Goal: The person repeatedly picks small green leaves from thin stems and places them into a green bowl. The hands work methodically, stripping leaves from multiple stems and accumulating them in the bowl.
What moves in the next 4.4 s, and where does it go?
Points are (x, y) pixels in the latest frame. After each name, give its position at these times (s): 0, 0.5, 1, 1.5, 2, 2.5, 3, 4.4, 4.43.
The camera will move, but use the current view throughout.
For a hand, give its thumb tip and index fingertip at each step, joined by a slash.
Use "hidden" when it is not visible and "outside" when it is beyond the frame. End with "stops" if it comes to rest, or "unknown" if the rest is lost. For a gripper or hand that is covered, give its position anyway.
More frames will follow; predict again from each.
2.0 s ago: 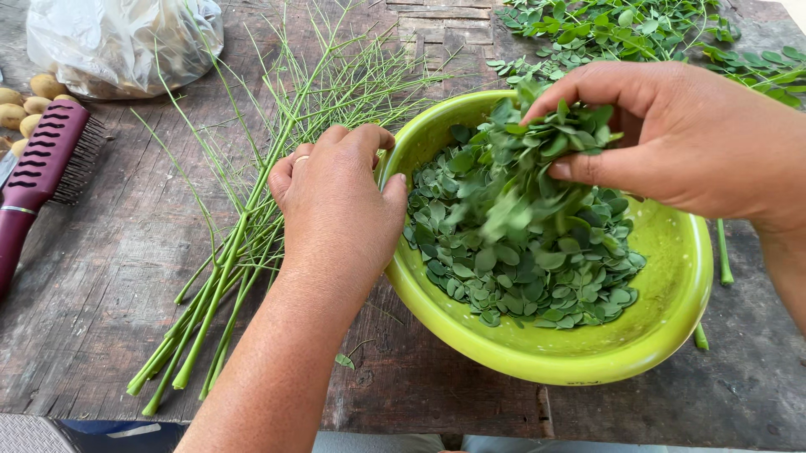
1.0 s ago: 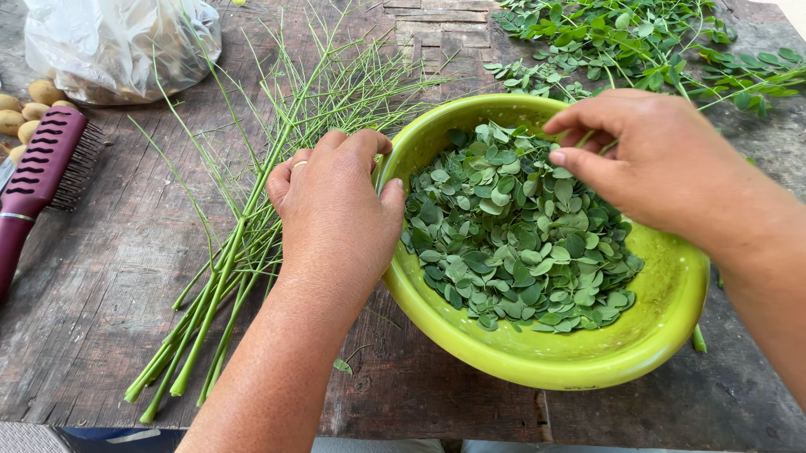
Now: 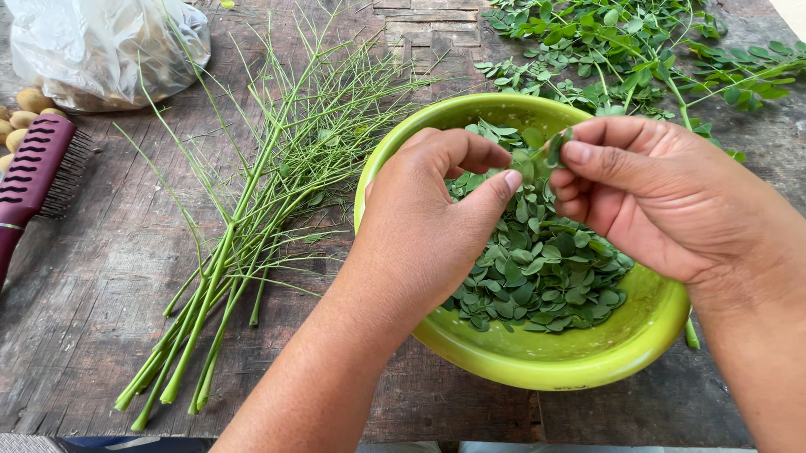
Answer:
small leafy sprig: (539, 156) (535, 159) (531, 180) (563, 163) (532, 176) (539, 148) (524, 162) hidden hidden
left hand: (519, 178)/(500, 157) (505, 173)/(497, 174) (507, 199)/(503, 189) (504, 187)/(501, 197) (515, 194)/(507, 205) (543, 173)/(531, 178) (511, 162)/(502, 169) (388, 164)/(391, 143) (393, 163)/(395, 143)
right hand: (585, 149)/(571, 144) (575, 163)/(553, 147) (539, 199)/(529, 171) (586, 169)/(581, 151) (556, 175)/(551, 157) (565, 145)/(563, 129) (527, 180)/(523, 167) (518, 142)/(497, 131) (518, 142)/(501, 128)

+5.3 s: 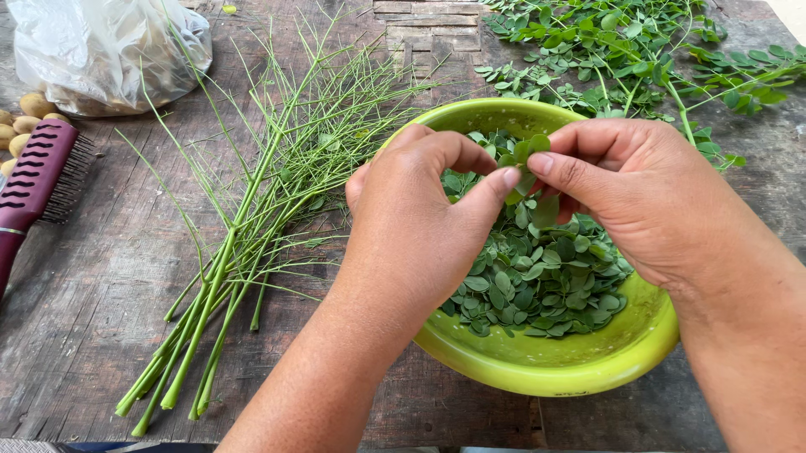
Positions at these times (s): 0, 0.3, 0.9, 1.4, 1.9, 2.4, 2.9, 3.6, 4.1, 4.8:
small leafy sprig: (529, 166) (531, 174) (537, 180) (561, 173) (553, 178) (564, 178) hidden hidden hidden hidden
small leafy sprig: hidden hidden hidden hidden hidden hidden hidden (514, 154) (509, 188) (552, 186)
left hand: (505, 176)/(485, 176) (501, 183)/(490, 183) (522, 185)/(493, 160) (466, 160)/(459, 157) (490, 172)/(473, 160) (464, 160)/(453, 169) (329, 166)/(320, 151) (488, 172)/(467, 166) (503, 181)/(493, 178) (455, 155)/(449, 165)
right hand: (540, 166)/(532, 170) (533, 182)/(518, 153) (538, 187)/(531, 172) (579, 155)/(575, 145) (567, 163)/(557, 154) (580, 161)/(574, 151) (549, 160)/(502, 151) (553, 152)/(550, 139) (519, 194)/(515, 166) (568, 174)/(564, 154)

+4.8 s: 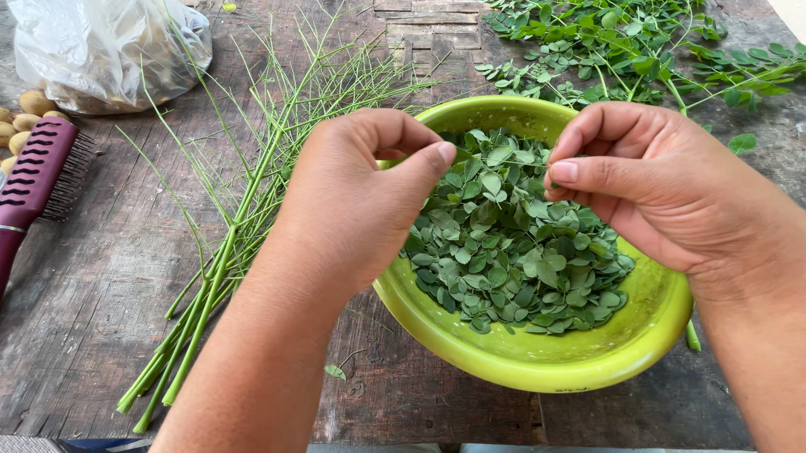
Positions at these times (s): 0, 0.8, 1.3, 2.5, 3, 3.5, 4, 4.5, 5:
small leafy sprig: (552, 184) (505, 178) (501, 163) hidden hidden hidden hidden hidden hidden
small leafy sprig: hidden hidden hidden (523, 151) (516, 160) (585, 127) (527, 146) (535, 152) (518, 177)
left hand: (454, 153)/(449, 162) (452, 169)/(442, 176) (501, 174)/(500, 178) (498, 178)/(481, 178) (515, 182)/(518, 193) (484, 197)/(474, 204) (513, 159)/(515, 169) (512, 172)/(502, 185) (495, 186)/(489, 193)
right hand: (568, 172)/(563, 152) (519, 179)/(511, 175) (535, 141)/(521, 133) (558, 154)/(549, 147) (534, 165)/(528, 151) (586, 122)/(585, 123) (541, 156)/(536, 149) (562, 140)/(555, 135) (542, 155)/(529, 155)

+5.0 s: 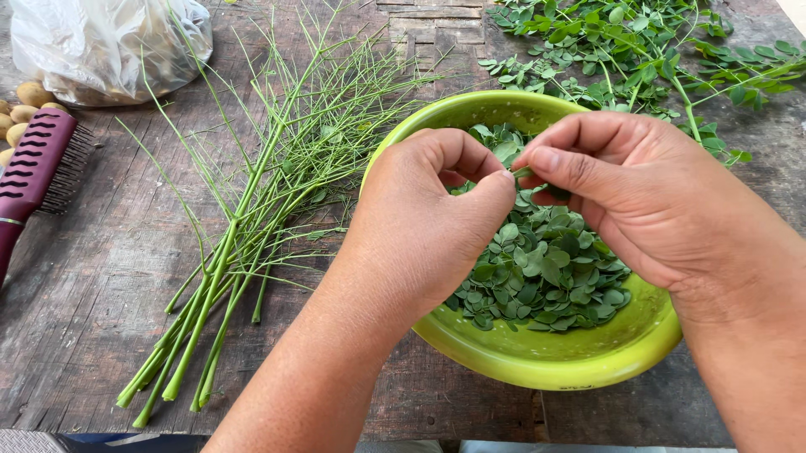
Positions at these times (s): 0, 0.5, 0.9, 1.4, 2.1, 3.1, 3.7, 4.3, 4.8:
small leafy sprig: hidden hidden hidden (504, 176) (507, 189) (507, 186) (512, 182) (541, 125) (516, 160)
left hand: (501, 182)/(495, 190) (505, 167)/(492, 167) (341, 138)/(333, 129) (479, 176)/(469, 172) (493, 183)/(478, 183) (494, 178)/(483, 187) (496, 173)/(487, 184) (497, 158)/(492, 159) (501, 176)/(490, 195)
right hand: (549, 152)/(535, 152) (550, 155)/(536, 155) (513, 236)/(502, 218) (539, 194)/(514, 183) (522, 184)/(516, 170) (533, 170)/(527, 164) (637, 104)/(647, 67) (563, 133)/(545, 126) (569, 118)/(556, 124)

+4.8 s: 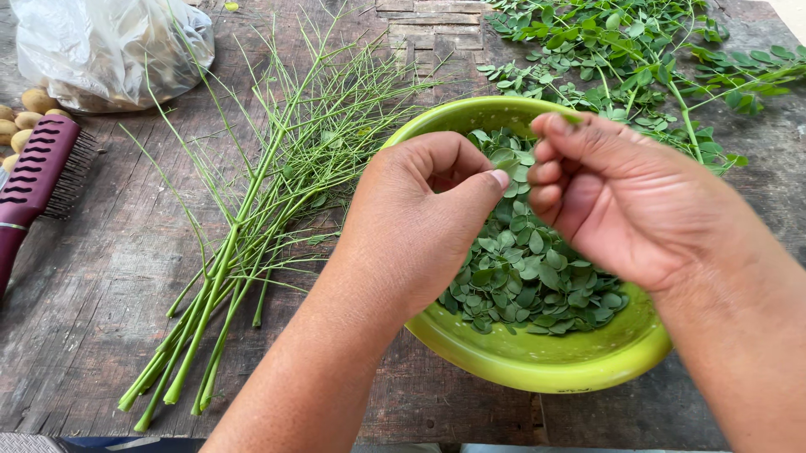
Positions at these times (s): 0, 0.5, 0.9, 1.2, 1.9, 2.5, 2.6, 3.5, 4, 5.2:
small leafy sprig: (514, 164) (497, 174) (494, 185) (497, 174) hidden hidden hidden hidden hidden hidden
small leafy sprig: hidden hidden hidden hidden hidden (522, 153) (525, 154) (545, 205) (525, 194) (524, 192)
left hand: (499, 180)/(489, 199) (474, 180)/(460, 185) (476, 198)/(474, 195) (504, 184)/(488, 173) (334, 130)/(320, 138) (515, 175)/(492, 164) (511, 175)/(493, 171) (483, 184)/(471, 187) (507, 176)/(496, 180) (519, 173)/(516, 178)
right hand: (566, 122)/(554, 128) (523, 172)/(508, 155) (527, 149)/(519, 164) (516, 159)/(507, 177) (561, 174)/(550, 151) (550, 157)/(546, 144) (549, 158)/(542, 145) (554, 183)/(546, 166) (541, 175)/(540, 143) (526, 192)/(530, 151)

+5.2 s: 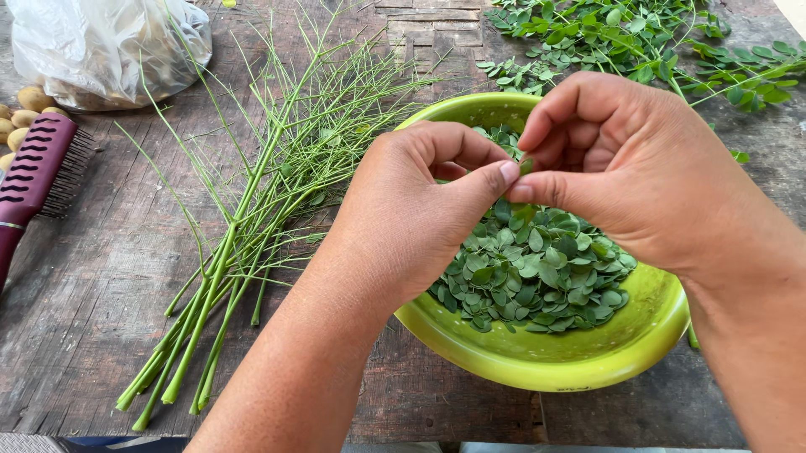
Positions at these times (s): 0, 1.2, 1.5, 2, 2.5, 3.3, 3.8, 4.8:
small leafy sprig: (520, 189) (496, 176) (502, 165) (543, 108) hidden hidden hidden hidden
handful of green leaves: hidden hidden hidden hidden (502, 165) (506, 217) (507, 204) (533, 143)
left hand: (515, 169)/(512, 174) (462, 127)/(465, 147) (481, 159)/(476, 140) (382, 148)/(387, 151) (388, 162)/(377, 141) (434, 189)/(427, 166) (431, 189)/(427, 168) (432, 195)/(427, 173)
right hand: (522, 188)/(526, 147) (509, 177)/(503, 174) (521, 167)/(513, 160) (544, 117)/(537, 108) (505, 175)/(500, 139) (519, 242)/(492, 196) (569, 175)/(533, 182) (570, 128)/(550, 115)

